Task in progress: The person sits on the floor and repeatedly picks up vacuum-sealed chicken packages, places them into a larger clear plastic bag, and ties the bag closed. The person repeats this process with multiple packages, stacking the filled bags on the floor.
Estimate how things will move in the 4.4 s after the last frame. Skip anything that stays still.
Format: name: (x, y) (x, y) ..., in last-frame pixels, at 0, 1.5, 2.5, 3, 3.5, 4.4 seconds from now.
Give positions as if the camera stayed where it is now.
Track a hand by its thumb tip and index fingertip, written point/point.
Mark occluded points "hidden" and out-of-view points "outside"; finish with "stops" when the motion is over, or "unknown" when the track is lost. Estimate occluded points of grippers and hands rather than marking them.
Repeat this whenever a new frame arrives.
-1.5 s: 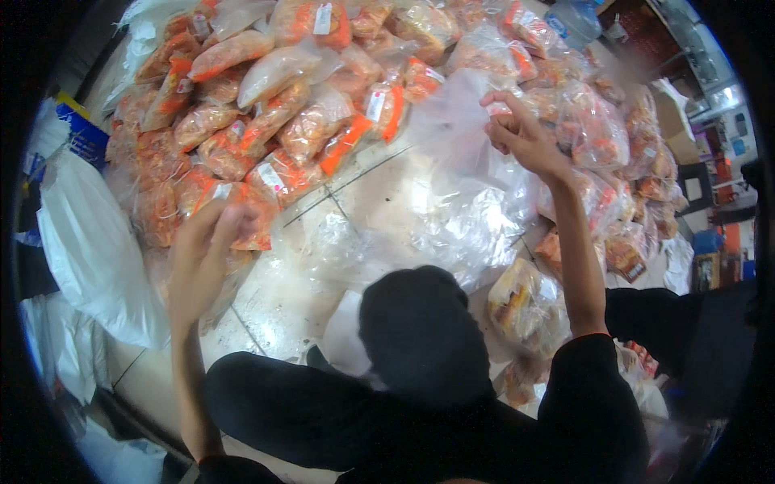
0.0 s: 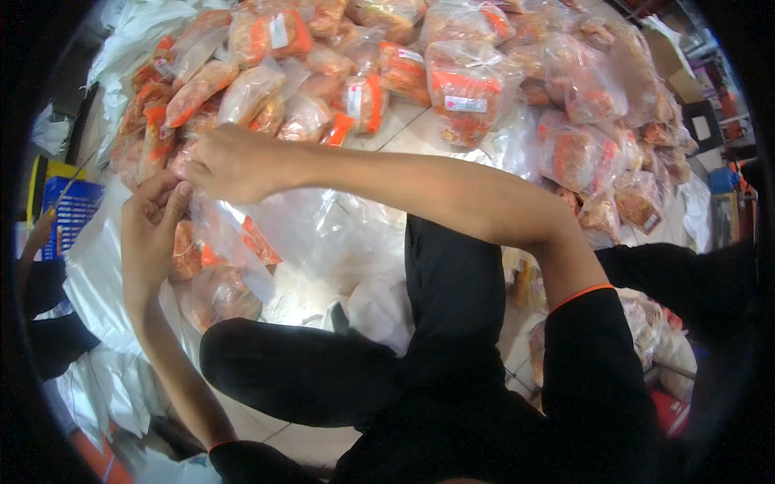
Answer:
large clear plastic bag: (260, 224) (262, 109) (245, 127) (288, 186) (309, 243) (261, 252)
orange chicken package: (252, 92) (252, 92) (252, 92) (252, 92) (241, 108) (436, 158)
left hand: (194, 184)/(193, 171) (195, 119)/(211, 118) (156, 179)/(154, 174) (242, 194)/(229, 183) (300, 272)/(289, 281) (227, 249)/(222, 242)
right hand: (180, 174)/(217, 174) (289, 57)/(275, 60) (329, 60)/(331, 32) (270, 153)/(255, 123) (250, 102)/(246, 77) (456, 120)/(460, 97)

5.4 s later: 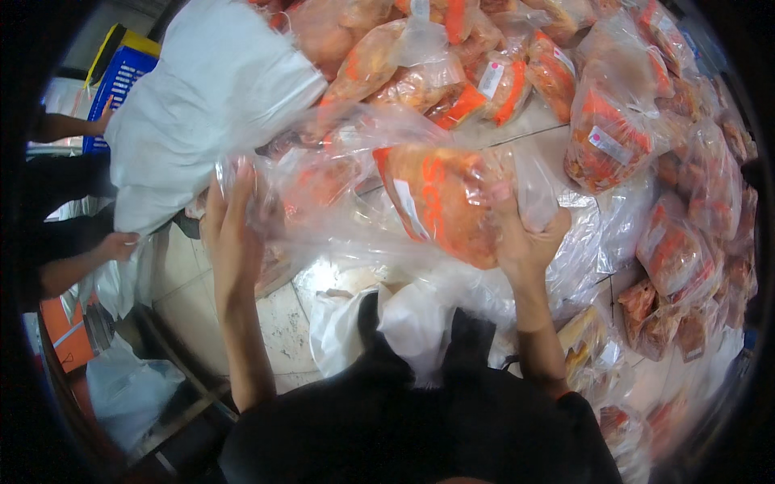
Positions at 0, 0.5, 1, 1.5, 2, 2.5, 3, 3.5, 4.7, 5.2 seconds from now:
large clear plastic bag: (333, 194) (342, 209) (367, 232) (356, 252) (384, 229) (368, 239) (342, 260) (322, 248) (387, 255) (398, 243)
orange chicken package: (448, 200) (424, 228) (438, 210) (404, 252) (387, 222) (371, 228) (364, 254) (350, 260) hidden hidden
orange chicken package: (369, 63) (369, 63) (369, 63) (369, 63) (369, 63) (347, 100) (402, 211) (413, 233) (407, 247) (443, 239)
left hand: (240, 173)/(251, 162) (375, 278)/(338, 201) (323, 274)/(301, 223) (288, 291)/(277, 229) (327, 286)/(334, 224) (302, 286)/(308, 222) (303, 276)/(306, 210) (301, 263)/(297, 205) (371, 306)/(374, 287) (315, 241)/(311, 231)
right hand: (495, 190)/(499, 181) (479, 220)/(483, 205) (484, 192)/(482, 182) (431, 235)/(446, 248) (399, 75)/(414, 43) (390, 104)/(385, 75) (509, 215)/(540, 195) (522, 162)/(532, 173) (425, 239)/(433, 215) (456, 199)/(458, 194)

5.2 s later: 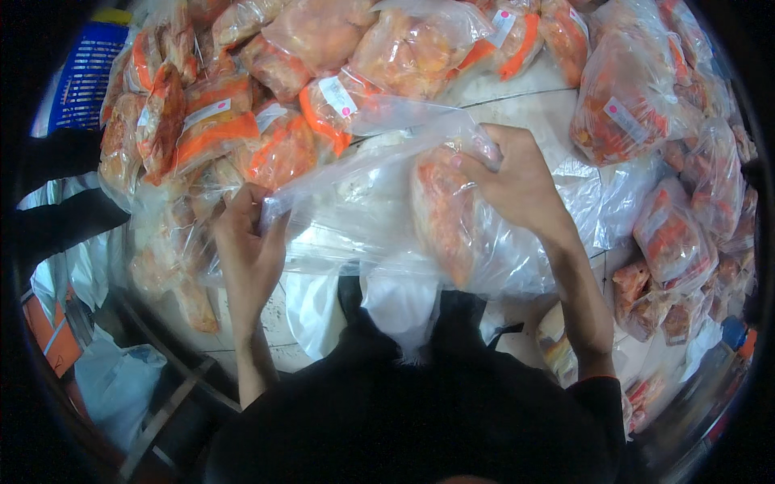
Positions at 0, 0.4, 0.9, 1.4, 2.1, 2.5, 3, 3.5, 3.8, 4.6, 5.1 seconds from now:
large clear plastic bag: (387, 212) (391, 206) (405, 197) (388, 202) (373, 218) (374, 201) (362, 222) (299, 255) (314, 248) (373, 232) (373, 234)
orange chicken package: (446, 212) (424, 212) (433, 199) (409, 204) (396, 214) (398, 195) (381, 216) hidden hidden (391, 216) (399, 219)
orange chicken package: hidden outside outside (600, 48) (318, 221) (316, 211) (304, 224) (280, 233) hidden hidden hidden
clear-wrapped chicken package: (409, 53) (409, 53) (409, 53) (409, 53) (409, 53) (409, 53) (459, 82) (443, 202) (364, 222) (309, 231) (319, 234)
left hand: (286, 211)/(280, 200) (248, 228)/(252, 228) (268, 213)/(282, 234) (255, 193)/(269, 210) (259, 179)/(270, 195) (250, 268)/(231, 194) (254, 279)/(234, 233) (213, 225)/(215, 211) (231, 250)/(228, 222) (228, 237)/(209, 214) (220, 257)/(238, 277)
right hand: (459, 160)/(460, 154) (441, 175)/(446, 155) outside (650, 85)/(635, 63) (449, 221)/(475, 162) (462, 23)/outside (471, 82)/(486, 61) (512, 168)/(514, 156) (429, 195)/(435, 181) (471, 235)/(470, 230) (475, 259)/(467, 236)

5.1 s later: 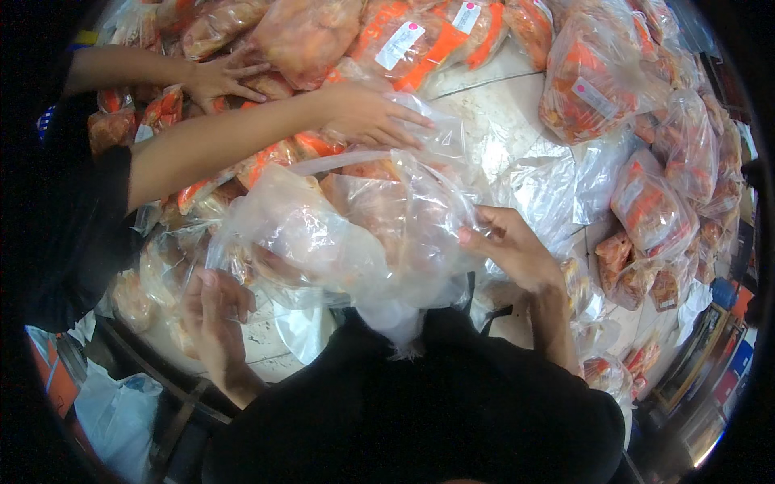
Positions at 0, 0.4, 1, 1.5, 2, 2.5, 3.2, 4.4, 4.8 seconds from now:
large clear plastic bag: (357, 230) (364, 230) (352, 233) (351, 238) (378, 252) (359, 239) (351, 241) (377, 239) (357, 242)
orange chicken package: (381, 212) (383, 209) (382, 209) (380, 223) (400, 227) (383, 224) (375, 226) (414, 227) (395, 231)
clear-wrapped chicken package: (303, 236) (303, 237) (296, 235) (282, 245) (304, 243) (283, 237) (278, 250) (320, 244) (314, 242)
stack of empty plastic bags: (599, 175) (599, 175) (599, 175) (599, 175) (599, 175) (599, 175) (589, 172) (696, 173) outside
left hand: (205, 270)/(225, 289) (199, 266)/(217, 286) (194, 267)/(213, 276) (182, 264)/(189, 258) (200, 238)/(215, 235) (205, 230)/(220, 230) (183, 267)/(189, 257) (221, 250)/(234, 264) (226, 257)/(238, 273)
right hand: (461, 245)/(449, 224) (488, 210)/(472, 196) (438, 248)/(438, 233) (442, 288)/(474, 279) (466, 269)/(453, 241) (576, 168)/(575, 171) (605, 167)/(612, 165) (632, 203)/(629, 191) outside

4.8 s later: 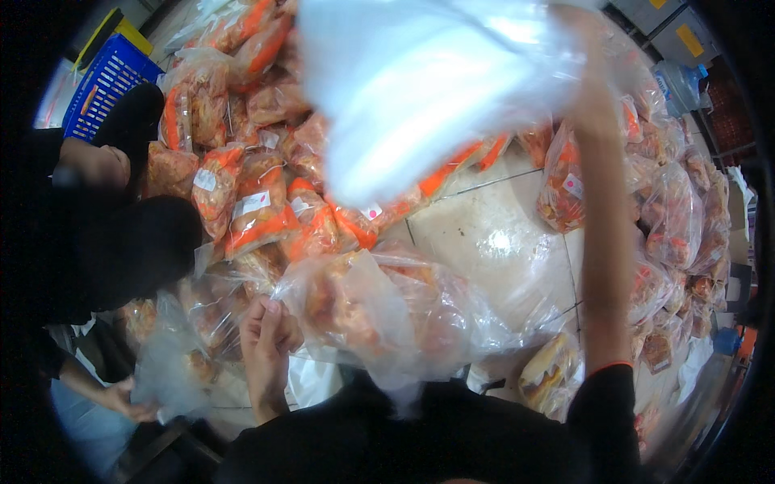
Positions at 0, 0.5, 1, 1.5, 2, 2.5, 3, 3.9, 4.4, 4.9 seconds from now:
large clear plastic bag: (381, 309) (387, 310) (395, 308) (374, 309) (395, 312) (391, 311) (396, 311) (416, 314) (417, 339) (406, 308)
orange chicken package: (412, 302) (413, 297) (422, 296) (407, 293) (411, 298) (410, 297) (413, 295) (452, 306) (424, 334) (432, 306)
clear-wrapped chicken package: (345, 305) (350, 306) (357, 302) (349, 301) (348, 302) (352, 302) (359, 304) (379, 315) (360, 342) (366, 309)
stack of empty plastic bags: (424, 85) (341, 131) stops
left hand: (272, 302)/(279, 318) (260, 304)/(268, 316) (288, 308)/(260, 276) (270, 310)/(264, 284) (257, 305)/(253, 285) (260, 308)/(258, 290) (260, 310)/(265, 296) (227, 288)/(243, 314) (234, 293)/(251, 313) (294, 261)/(296, 285)
right hand: (486, 61)/(487, 55) (436, 125)/(451, 121) (490, 323)/(489, 323) (427, 357)/(431, 335) (475, 340)/(494, 319) (466, 341)/(481, 322) (493, 337)/(500, 330) (554, 319)/(530, 328) (553, 367)/(553, 357) (505, 283)/(511, 299)

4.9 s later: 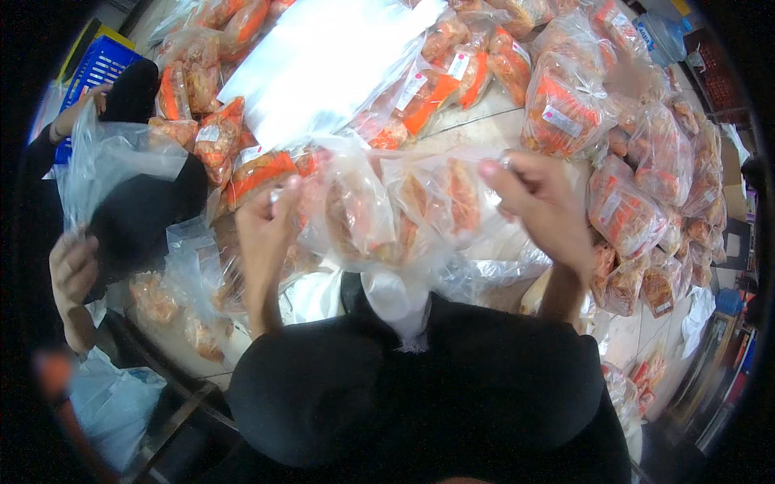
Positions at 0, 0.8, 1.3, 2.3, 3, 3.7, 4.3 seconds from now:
large clear plastic bag: (394, 212) (400, 215) (422, 201) (425, 231) (403, 187) (391, 201) (384, 200)
clear-wrapped chicken package: (357, 215) (358, 226) (395, 206) hidden hidden hidden hidden
left hand: (292, 186)/(294, 210) (269, 205)/(284, 230) (302, 195)/(313, 215) (446, 200)/(476, 180) (381, 215)/(379, 211) (397, 246)/(378, 240) (381, 228)/(376, 220)
right hand: (480, 176)/(491, 196) (375, 193)/(371, 191) (323, 214)/(322, 208) (321, 287)/(317, 265) (396, 219)/(384, 208) (381, 210)/(374, 197) (408, 178)/(413, 170)

